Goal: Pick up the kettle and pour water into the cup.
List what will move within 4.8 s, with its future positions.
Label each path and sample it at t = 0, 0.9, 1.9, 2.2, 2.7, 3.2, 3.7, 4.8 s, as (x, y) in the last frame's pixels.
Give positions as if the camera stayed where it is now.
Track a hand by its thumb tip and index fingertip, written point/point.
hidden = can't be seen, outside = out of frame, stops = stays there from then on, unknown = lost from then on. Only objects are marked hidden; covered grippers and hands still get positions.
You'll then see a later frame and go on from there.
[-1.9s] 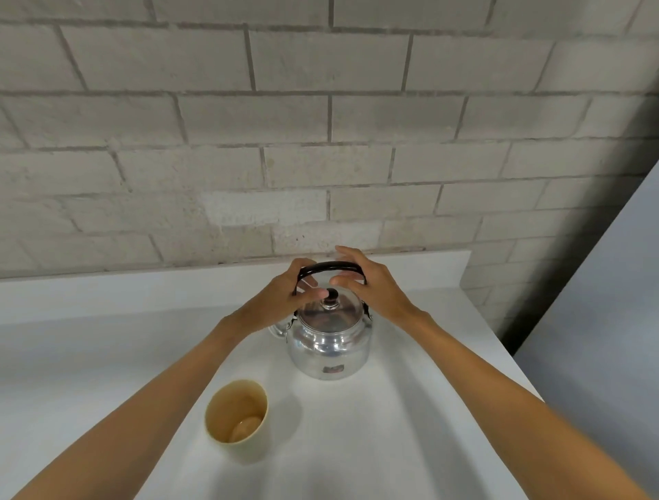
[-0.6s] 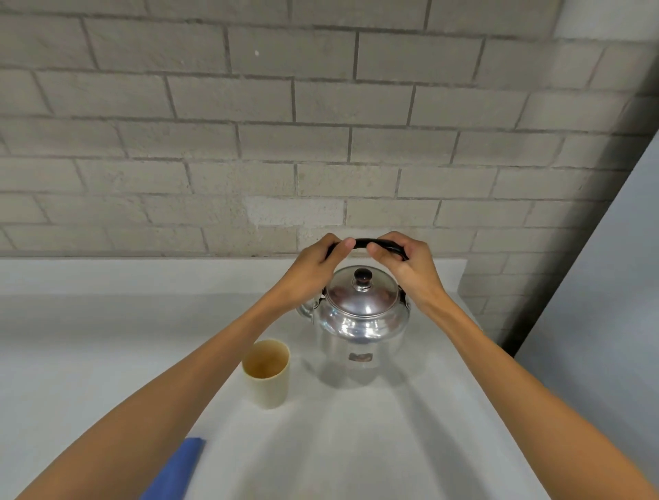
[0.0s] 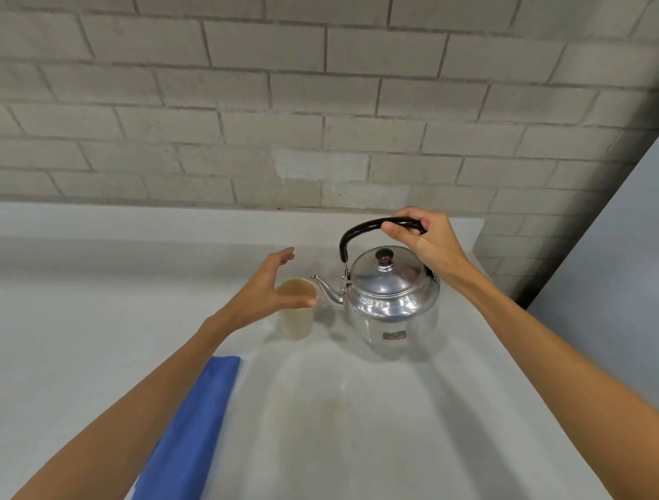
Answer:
silver kettle with black handle: (389, 297) (402, 283) (415, 275) (416, 274) (418, 269) (417, 270) (404, 276) (378, 293)
left hand: (316, 302)/(296, 251) (304, 323)/(291, 283) (303, 323)/(291, 284) (303, 323)/(292, 284) (303, 322)/(292, 283) (304, 323)/(292, 283) (304, 324)/(292, 284) (378, 226)/(378, 218)
right hand: (384, 224)/(384, 225) (369, 216)/(372, 212) (373, 212)/(375, 207) (371, 213)/(375, 208) (367, 209)/(372, 204) (364, 210)/(370, 206) (369, 210)/(371, 207) (388, 225)/(386, 227)

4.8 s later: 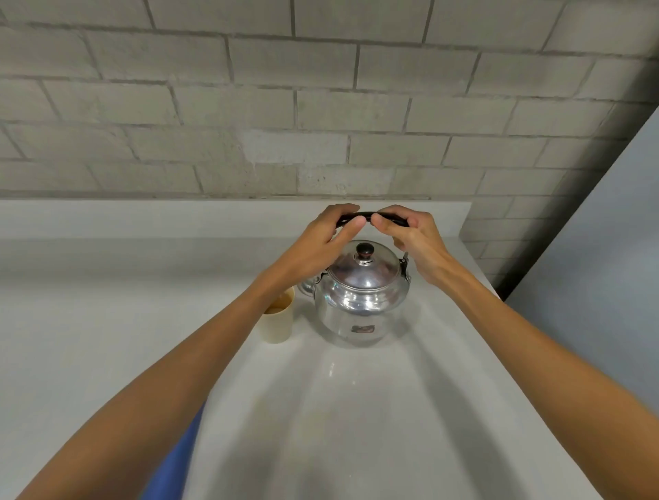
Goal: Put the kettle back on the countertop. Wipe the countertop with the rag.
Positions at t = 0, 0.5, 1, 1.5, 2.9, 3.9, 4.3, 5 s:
silver kettle with black handle: (361, 292) (347, 277) (340, 254) stops
folded blue rag: (177, 464) (177, 464) (177, 464) (177, 464) (177, 464) (205, 430) (269, 432) (259, 446)
left hand: (360, 219)/(359, 208) (344, 208)/(334, 230) (338, 193)/(327, 210) (335, 195)/(334, 189) (152, 461)/(153, 439) outside outside (201, 433)/(199, 402)
right hand: (371, 216)/(369, 218) (356, 216)/(356, 222) (346, 198)/(347, 204) (345, 201)/(347, 186) (204, 386)/(203, 373) (206, 380)/(202, 366) (270, 378)/(269, 362) (225, 428)/(240, 383)

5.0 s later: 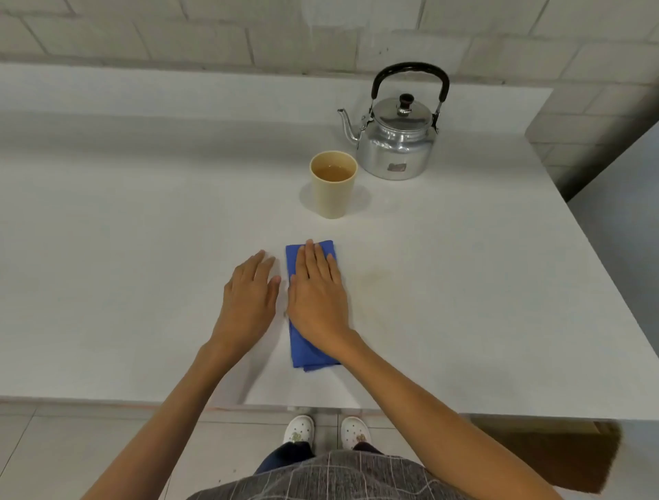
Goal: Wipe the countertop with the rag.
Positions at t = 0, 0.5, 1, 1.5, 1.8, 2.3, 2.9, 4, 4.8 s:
folded blue rag: (314, 305) (390, 327) (333, 300) (454, 331) (436, 264) (361, 296) (414, 238) (394, 335) (269, 290)
left hand: (275, 277)/(270, 256) (279, 287)/(274, 261) (278, 287)/(271, 260) (277, 288)/(272, 262) (277, 289)/(273, 262) (277, 289)/(272, 263) (276, 290)/(272, 264) (276, 289)/(273, 264) (221, 295)/(231, 272)
right hand: (294, 276)/(305, 243) (373, 294)/(380, 261) (315, 276)/(321, 244) (436, 301)/(442, 274) (419, 239)/(428, 216) (344, 272)/(347, 242) (399, 211)/(406, 193) (373, 308)/(368, 274) (261, 265)/(268, 235)

